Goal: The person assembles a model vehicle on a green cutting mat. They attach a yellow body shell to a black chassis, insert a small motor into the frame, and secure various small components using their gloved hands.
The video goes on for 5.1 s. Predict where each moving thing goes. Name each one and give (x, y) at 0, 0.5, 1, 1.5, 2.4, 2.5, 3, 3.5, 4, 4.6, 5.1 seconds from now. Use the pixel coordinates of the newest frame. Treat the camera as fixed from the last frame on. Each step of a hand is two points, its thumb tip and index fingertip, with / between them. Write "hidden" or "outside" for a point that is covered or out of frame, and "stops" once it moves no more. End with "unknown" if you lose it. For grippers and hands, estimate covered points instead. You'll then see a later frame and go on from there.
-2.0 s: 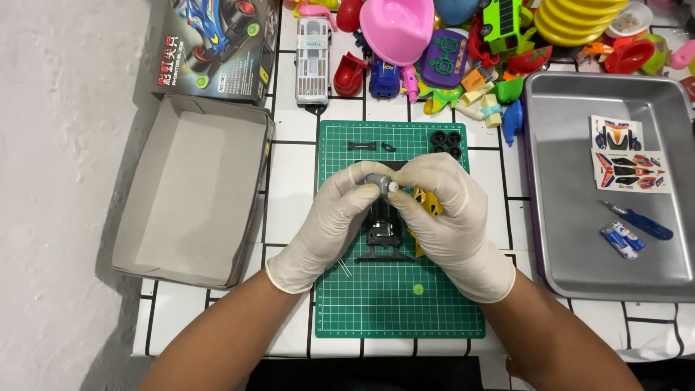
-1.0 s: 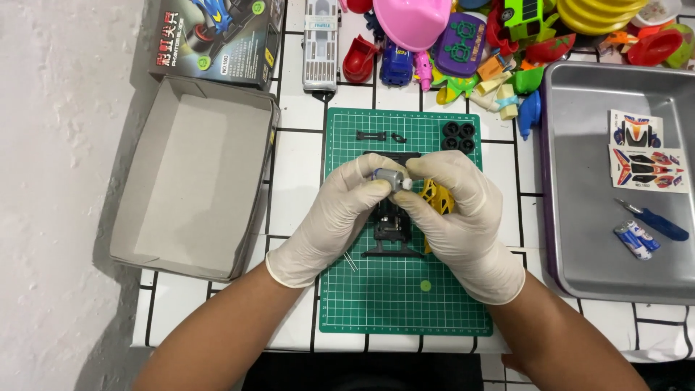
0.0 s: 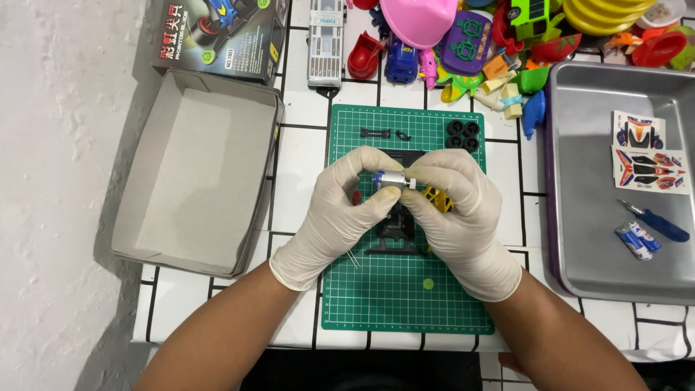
small silver motor with blue cap: (393, 180) (392, 177) (388, 172) (388, 171) (407, 170) (409, 168) (416, 164) (412, 178) (411, 181) (412, 186) (410, 189)
left hand: (408, 188)/(404, 172) (406, 185)/(399, 171) (400, 179)/(396, 164) (398, 178)/(397, 164) (424, 198)/(414, 159) (424, 195)/(410, 152) (402, 177)/(409, 146) (407, 180)/(408, 162) (408, 185)/(409, 166) (413, 191)/(412, 172) (419, 194)/(413, 176)
right hand: (394, 183)/(409, 170) (395, 179)/(406, 182) (402, 182)/(406, 187) (419, 181)/(407, 174) (419, 160)/(416, 158) (424, 158)/(420, 154) (430, 161)/(426, 163) (423, 170)/(422, 174) (422, 175)/(423, 180) (422, 180)/(423, 184) (418, 186)/(423, 187)

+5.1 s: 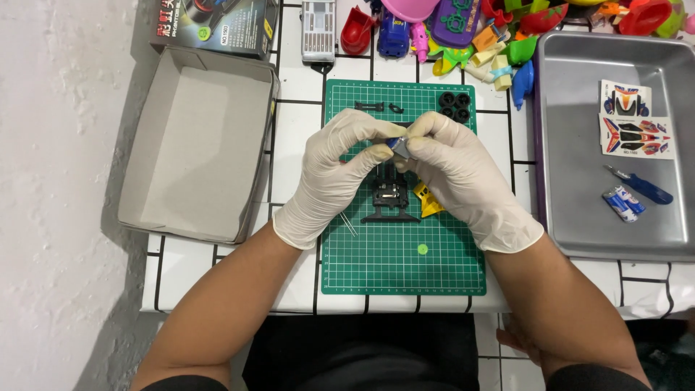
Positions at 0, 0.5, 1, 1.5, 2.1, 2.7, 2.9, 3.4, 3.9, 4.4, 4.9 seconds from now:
left hand: (407, 148)/(401, 131) (405, 151)/(400, 132) (407, 150)/(403, 129) (403, 148)/(404, 127) (399, 147)/(406, 126) (397, 147)/(405, 134) (397, 148)/(406, 136) (399, 151)/(405, 131) (397, 150)/(404, 132) (388, 144)/(393, 103) (395, 145)/(395, 104)

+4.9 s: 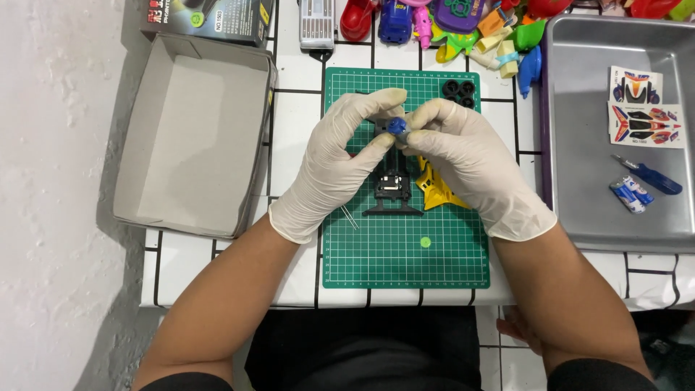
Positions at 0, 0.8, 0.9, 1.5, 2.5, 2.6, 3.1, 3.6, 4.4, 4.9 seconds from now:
small silver motor with blue cap: (399, 128) (406, 132) (405, 134) (395, 162) (390, 179) stops
left hand: (400, 135)/(399, 91) (365, 136)/(377, 90) (369, 140)/(378, 96) (383, 166)/(381, 118) (380, 164)/(380, 117) (381, 165)/(380, 117) (376, 167)/(379, 116) (373, 166)/(379, 122) stops
right hand: (405, 137)/(413, 127) (402, 149)/(403, 119) (405, 149)/(404, 120) (398, 170)/(389, 153) (389, 186)/(387, 172) (388, 186)/(387, 173) (389, 185)/(388, 176) (391, 182)/(391, 177) (393, 183)/(399, 181) (389, 183)/(385, 172)

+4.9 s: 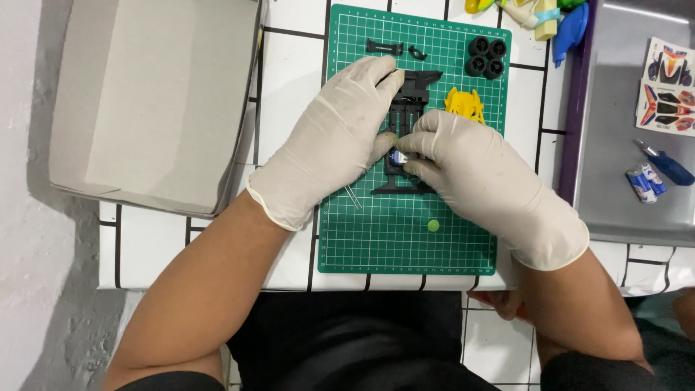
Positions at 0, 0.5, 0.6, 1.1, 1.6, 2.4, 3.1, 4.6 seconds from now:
left hand: (390, 139)/(401, 86) (392, 142)/(400, 87) (392, 142)/(400, 85) (392, 139)/(400, 81) (393, 139)/(402, 81) (393, 133)/(408, 67) stops
right hand: (405, 162)/(399, 147) (410, 162)/(407, 146) (409, 162)/(408, 146) (406, 159)/(409, 146) (414, 153)/(410, 148) (440, 144)/(408, 131) (449, 110)/(432, 91) (440, 130)/(420, 95)

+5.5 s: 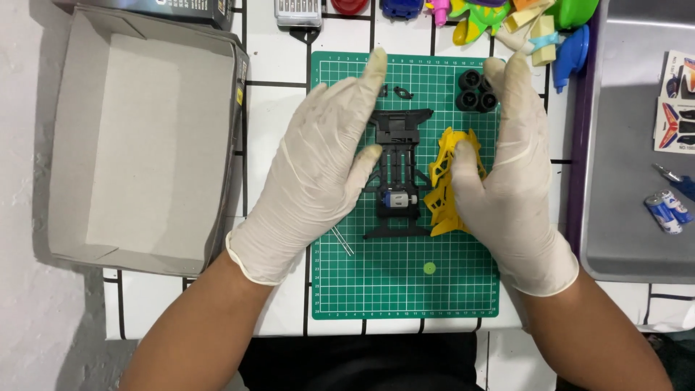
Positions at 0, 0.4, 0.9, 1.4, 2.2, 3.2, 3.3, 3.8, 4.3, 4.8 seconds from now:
thin metal axle rod: (342, 238) (342, 238) (342, 238) (342, 238) (342, 238) (359, 213) (378, 201) (389, 177) (509, 94) (556, 69)
left hand: (373, 145)/(376, 60) (360, 129)/(342, 61) (342, 118)/(330, 133) (332, 121)/(322, 137) (325, 114)/(310, 147) (315, 162)/(338, 163) (348, 196)/(365, 182) (382, 157)/(377, 171) (331, 151)/(361, 120) (402, 146)/(409, 134)
right hand: (473, 132)/(522, 67) (479, 131)/(501, 83) (495, 132)/(506, 138) (517, 143)/(509, 158) (341, 222)/(355, 225) (371, 229)/(371, 242) (399, 219)/(396, 227) (389, 195)/(393, 185) (507, 101)/(504, 97) (556, 81)/(559, 69)

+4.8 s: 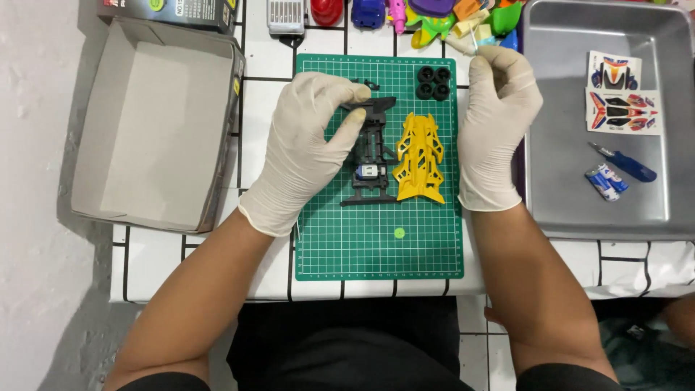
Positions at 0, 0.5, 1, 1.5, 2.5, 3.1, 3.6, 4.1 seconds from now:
thin metal axle rod: (476, 48) (480, 58) (476, 63) (426, 90) (375, 131) (374, 127) (371, 137) (371, 144)
black toy wheel: (425, 91) (425, 91) (400, 94) (365, 98) (338, 116) (341, 120) (346, 125) (354, 133)
left hand: (359, 106)/(362, 94) (427, 101)/(403, 85) (430, 97)/(410, 81) (363, 114)/(374, 78) (357, 122)/(352, 92) (354, 128)/(354, 96) (349, 138)/(364, 101) (357, 148)/(369, 114)
right hand: (480, 59)/(480, 49) (488, 69)/(483, 71) (487, 77)/(483, 74) (435, 98)/(434, 97) (395, 129)/(387, 135) (396, 121)/(388, 128) (380, 131)/(378, 132) (380, 137)/(381, 142)

